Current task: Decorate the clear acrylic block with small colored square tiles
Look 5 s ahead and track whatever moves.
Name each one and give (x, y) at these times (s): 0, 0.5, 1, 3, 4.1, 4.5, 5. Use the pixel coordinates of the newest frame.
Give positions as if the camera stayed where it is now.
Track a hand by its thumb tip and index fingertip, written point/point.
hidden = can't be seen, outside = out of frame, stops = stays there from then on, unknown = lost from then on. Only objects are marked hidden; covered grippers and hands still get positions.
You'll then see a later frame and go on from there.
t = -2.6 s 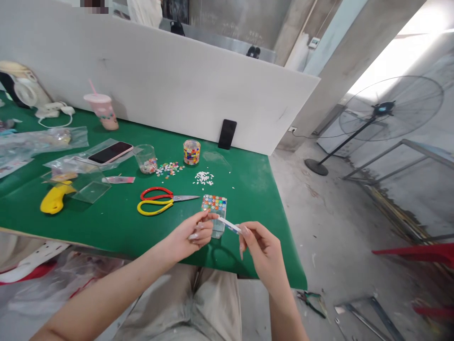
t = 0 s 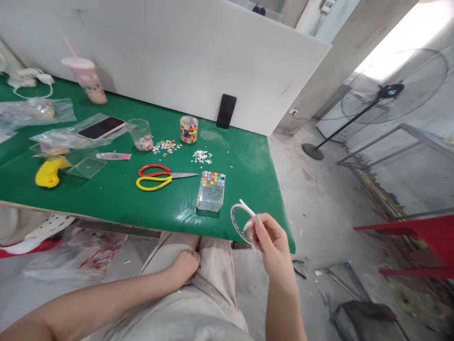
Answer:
thin white tape roll: (244, 223) (235, 220) (234, 211) (241, 132) (238, 140) stops
right hand: (255, 218)/(249, 231) (243, 215)/(236, 228) (241, 208)/(235, 223) (250, 133)/(247, 123) (239, 149)/(243, 120) (237, 149)/(238, 121) (237, 148)/(238, 120)

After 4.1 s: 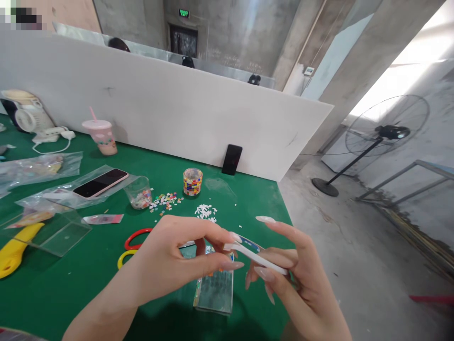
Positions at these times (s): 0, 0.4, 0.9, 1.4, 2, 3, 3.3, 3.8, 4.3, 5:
thin white tape roll: (261, 257) (258, 254) (259, 254) (244, 251) (280, 224) (242, 261) hidden hidden hidden hidden
left hand: (236, 258)/(240, 245) (233, 248)/(233, 249) (232, 239)/(235, 246) (223, 218)/(216, 188) (169, 174)/(164, 161) (242, 231)/(229, 212) (236, 230)/(228, 217) (247, 248)/(252, 252) (236, 242)/(243, 255) (233, 243)/(238, 256)
right hand: (262, 264)/(265, 223) (259, 269)/(260, 229) (258, 260)/(259, 225) (251, 262)/(258, 240) (284, 237)/(284, 227) (245, 255)/(229, 230) (250, 238)/(239, 236) (252, 232)/(243, 235) (253, 225)/(232, 223) (244, 226)/(234, 222)

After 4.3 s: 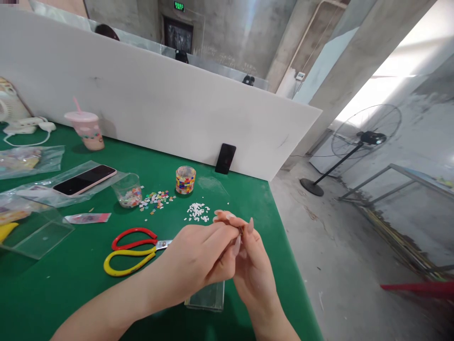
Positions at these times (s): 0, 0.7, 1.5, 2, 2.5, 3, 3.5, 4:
left hand: (230, 239)/(237, 252) (226, 240)/(231, 253) (222, 246)/(217, 266) (222, 247)/(216, 261) (224, 246)/(218, 261) (221, 242)/(217, 261) (219, 247)/(212, 261) (225, 252)/(207, 265)
right hand: (246, 222)/(226, 220) (238, 223)/(228, 219) (233, 230)/(241, 259) (230, 226)/(238, 258) (233, 222)/(243, 254) (232, 224)/(243, 255) (235, 231)/(241, 260) (233, 237)/(233, 264)

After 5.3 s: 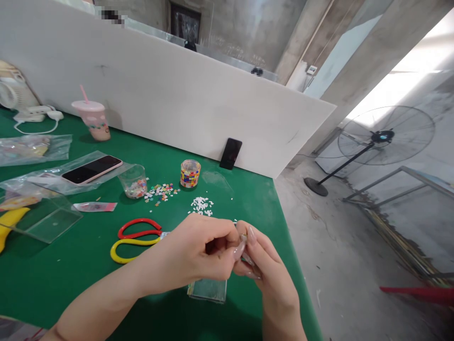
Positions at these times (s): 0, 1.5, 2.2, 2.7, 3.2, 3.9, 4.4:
small square tile: (243, 238) (242, 233) (241, 229) (238, 227) (241, 230) (245, 233) hidden
left hand: (229, 247)/(220, 259) (226, 243)/(220, 252) (220, 245)/(223, 251) (227, 239)/(216, 253) (224, 238)/(212, 252) (215, 217)/(206, 231) (207, 202)/(204, 199)
right hand: (244, 231)/(249, 260) (245, 225)/(247, 254) (243, 219)/(242, 246) (238, 217)/(242, 245) (235, 220)/(239, 247) (246, 224)/(250, 255) (240, 232)/(249, 259)

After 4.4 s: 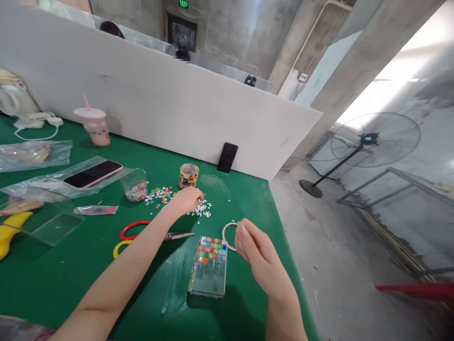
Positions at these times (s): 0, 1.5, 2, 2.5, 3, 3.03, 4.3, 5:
left hand: (206, 203)/(203, 201) (206, 249)/(207, 240) (212, 263)/(213, 262) (215, 260)/(213, 261) (214, 260)/(212, 260) (214, 260)/(212, 260) (222, 259)/(220, 230) (220, 270)/(229, 242)
right hand: (237, 226)/(245, 250) (213, 266)/(221, 253) (235, 232)/(223, 228) (226, 238)/(220, 233) (226, 240)/(220, 234) (226, 240)/(220, 234) (221, 239)/(216, 235) (223, 240)/(216, 236)

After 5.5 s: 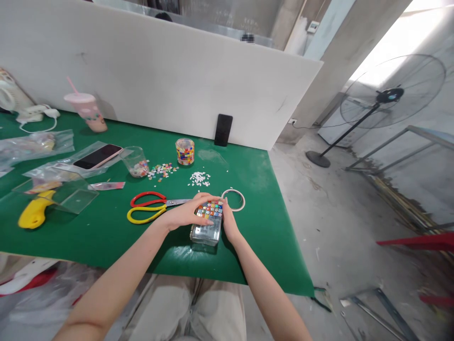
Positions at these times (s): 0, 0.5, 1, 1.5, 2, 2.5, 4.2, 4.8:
left hand: (213, 223)/(222, 200) (214, 214)/(220, 198) (211, 209)/(208, 186) (212, 214)/(211, 190) (214, 215)/(213, 192) (206, 201)/(209, 191) (167, 179)/(163, 174) (165, 180)/(160, 174)
right hand: (218, 200)/(213, 198) (217, 201)/(213, 199) (216, 202)/(212, 199) (217, 202)/(213, 199) (216, 202)/(213, 199) (215, 203)/(214, 199) (239, 193)/(242, 190) (242, 194)/(246, 191)

